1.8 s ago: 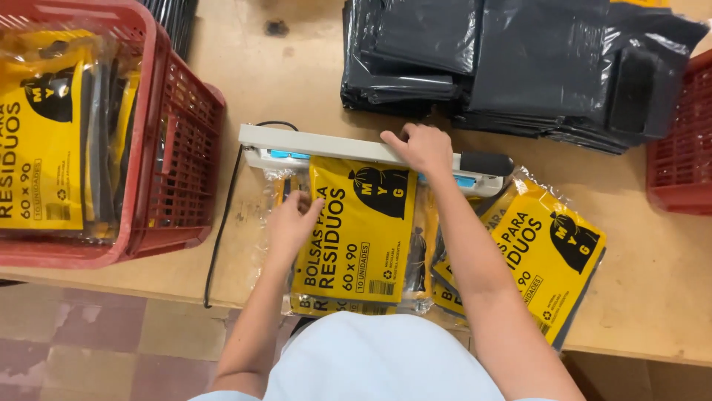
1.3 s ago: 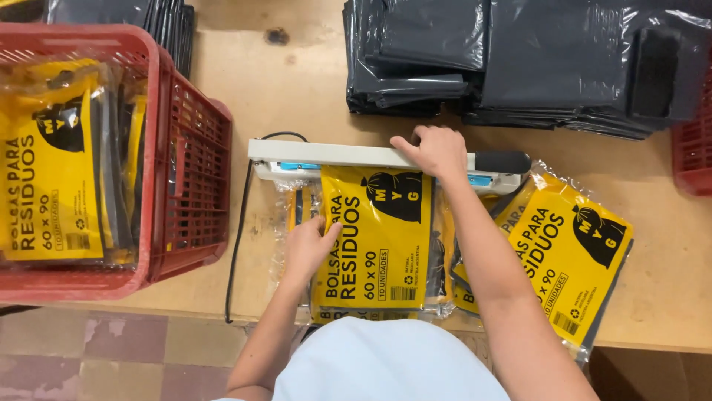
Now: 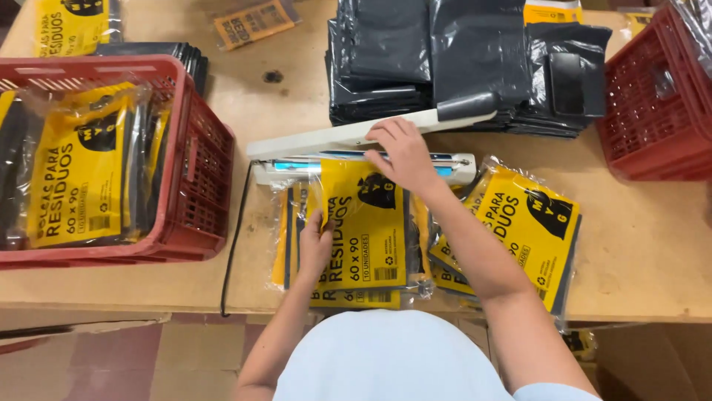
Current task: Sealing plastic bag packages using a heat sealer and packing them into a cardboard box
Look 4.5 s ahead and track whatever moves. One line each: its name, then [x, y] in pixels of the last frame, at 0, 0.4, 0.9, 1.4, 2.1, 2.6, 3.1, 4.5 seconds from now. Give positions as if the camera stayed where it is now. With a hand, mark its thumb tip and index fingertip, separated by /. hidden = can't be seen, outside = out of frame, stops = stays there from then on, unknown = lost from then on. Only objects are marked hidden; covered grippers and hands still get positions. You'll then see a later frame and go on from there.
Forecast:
white heat sealer lever with black handle: [373, 131] [374, 130] [374, 130] [374, 130] [374, 130] [374, 130] [372, 129] [363, 151]
yellow 60x90 trash bag package: [365, 225] [391, 243] [443, 221] [519, 221] stops
yellow 60x90 trash bag package: [354, 299] [354, 299] [354, 299] [352, 244] [347, 236] [356, 223] [356, 222] [346, 199]
left hand: [333, 222]/[332, 211] [349, 239]/[357, 231] [416, 224]/[415, 216] [313, 205]/[298, 207] [293, 176]/[296, 176] [300, 177]/[300, 173] [301, 177]/[299, 169] [325, 210]/[328, 210]
right hand: [365, 151]/[368, 139] [395, 185]/[419, 199] [472, 227]/[481, 213] [462, 217]/[476, 204] [402, 191]/[402, 187] [414, 171]/[414, 169] [377, 133]/[380, 132] [351, 133]/[371, 143]

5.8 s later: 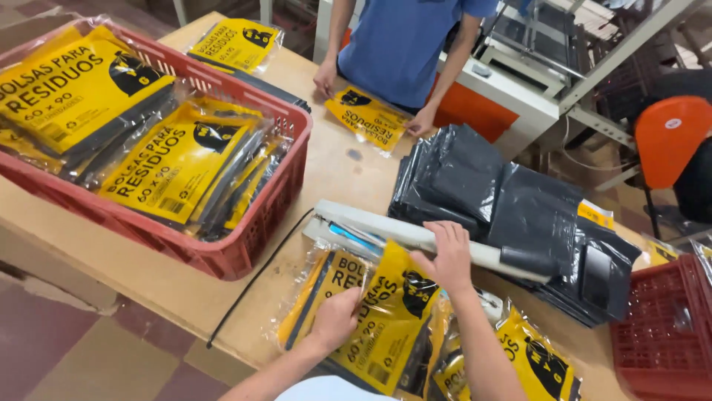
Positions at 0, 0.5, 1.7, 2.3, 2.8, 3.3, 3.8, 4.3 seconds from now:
yellow 60x90 trash bag package: [389, 317] [426, 367] [519, 360] [543, 396] stops
yellow 60x90 trash bag package: [178, 162] [178, 162] [170, 162] [174, 157] [302, 183] [366, 336] [365, 333] [374, 322]
left hand: [358, 306]/[361, 310] [374, 345]/[380, 349] [239, 174]/[218, 154] [206, 153]/[209, 150] [291, 226]/[271, 244] [379, 325]/[394, 310] [344, 269]/[341, 268] [348, 249]/[348, 252]
right hand: [415, 249]/[426, 228] [443, 333]/[447, 354] [462, 363]/[472, 359] [401, 337]/[401, 335] [378, 342]/[386, 262] [413, 314]/[414, 311] [433, 293]/[431, 289] [445, 292]/[451, 297]

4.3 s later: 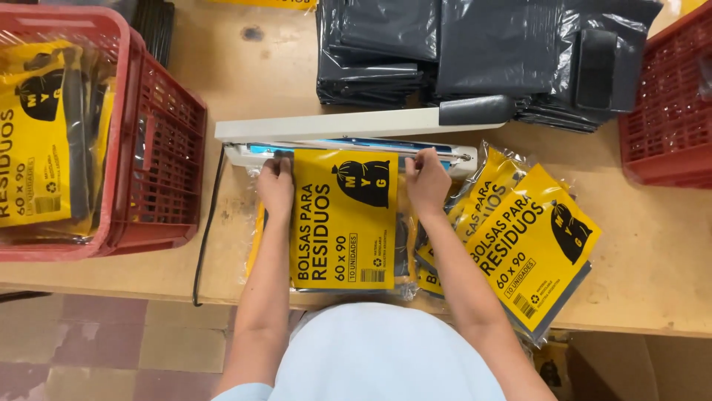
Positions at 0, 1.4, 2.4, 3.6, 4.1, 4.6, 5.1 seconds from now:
white heat sealer lever with black handle: [363, 121] [357, 143] [365, 142] [370, 115] stops
yellow 60x90 trash bag package: [345, 221] [345, 220] [350, 225] [358, 206] [351, 206] [344, 206] [346, 222]
yellow 60x90 trash bag package: [33, 145] [33, 145] [21, 146] outside outside [68, 362] [135, 378]
left hand: [284, 161]/[288, 163] [302, 224]/[292, 227] [81, 126]/[76, 125] outside outside [61, 353]/[42, 324] [130, 363]/[112, 341]
right hand: [408, 162]/[416, 164] [352, 131]/[380, 142] [352, 130]/[380, 142] [384, 173]/[410, 163] unknown

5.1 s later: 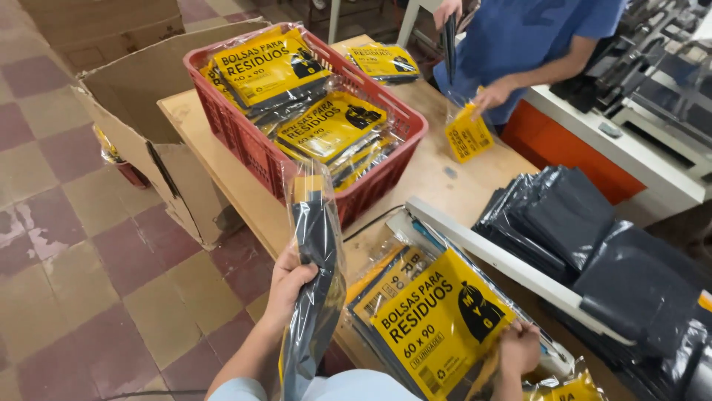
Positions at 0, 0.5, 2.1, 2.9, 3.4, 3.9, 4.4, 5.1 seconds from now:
yellow 60x90 trash bag package: [443, 323] [458, 339] outside outside stops
yellow 60x90 trash bag package: [311, 278] [361, 301] [451, 309] [436, 331] [439, 328] [428, 332] [431, 331] [431, 322]
left hand: [318, 268]/[322, 248] [366, 288]/[365, 276] [466, 314]/[471, 309] [416, 294]/[411, 292] [425, 266]/[425, 268] [427, 257]/[424, 256] [425, 247]/[429, 248] [425, 249]/[428, 248]
right hand: [518, 325]/[513, 326] [535, 342]/[527, 348] outside [464, 366]/[467, 359] [511, 324]/[511, 331] [495, 329]/[497, 328] stops

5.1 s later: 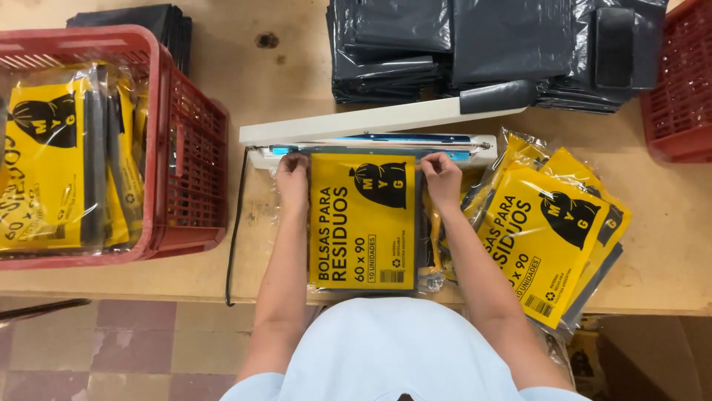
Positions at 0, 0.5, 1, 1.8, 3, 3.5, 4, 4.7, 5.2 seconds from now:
white heat sealer lever with black handle: [386, 116] [386, 116] [381, 117] [372, 136] [375, 135] [380, 131] [390, 125] stops
yellow 60x90 trash bag package: [364, 221] [367, 213] [366, 213] [355, 214] [354, 215] [369, 223] [388, 242] [539, 260] [504, 216]
yellow 60x90 trash bag package: [47, 162] [47, 162] [47, 162] [47, 162] [47, 162] [47, 162] [47, 162] [47, 162] [59, 172]
left hand: [306, 160]/[306, 158] [297, 151]/[298, 152] [305, 154]/[297, 154] [337, 204]/[325, 196] [340, 220]/[333, 213] [348, 221]/[339, 217] [338, 248]/[341, 233] [435, 283]/[439, 287] [117, 188]/[111, 188]
right hand: [421, 164]/[420, 160] [423, 150]/[418, 142] [369, 99]/[391, 103] [366, 115]/[387, 127] [378, 117]/[387, 125] [384, 108]/[390, 112] [383, 164]/[391, 164] [616, 185]/[631, 197] [521, 208]/[548, 191]

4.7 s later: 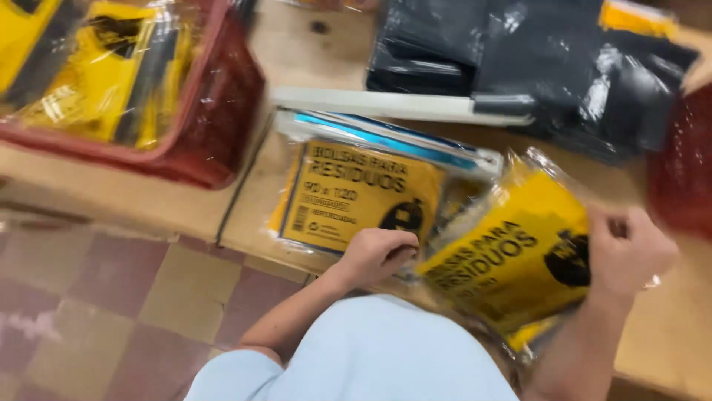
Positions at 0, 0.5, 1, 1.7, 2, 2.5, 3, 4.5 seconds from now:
yellow 60x90 trash bag package: [512, 254] [488, 228] [510, 239] stops
yellow 60x90 trash bag package: [100, 67] [108, 75] [134, 73] [191, 14] [314, 125] [372, 205] [365, 212] [367, 210]
left hand: [411, 247]/[414, 252] [158, 89]/[152, 89] [165, 60]/[162, 67] [173, 89]/[177, 97] [325, 161]/[332, 158] [325, 178]/[312, 154] [339, 155]/[342, 157] [324, 146]/[325, 149]
right hand: [598, 203]/[610, 218] [512, 226]/[541, 217] [430, 176]/[432, 175] [212, 152]/[214, 59] [339, 139]/[341, 120] [407, 188]/[437, 177] [421, 180]/[445, 162] [431, 160]/[432, 162]

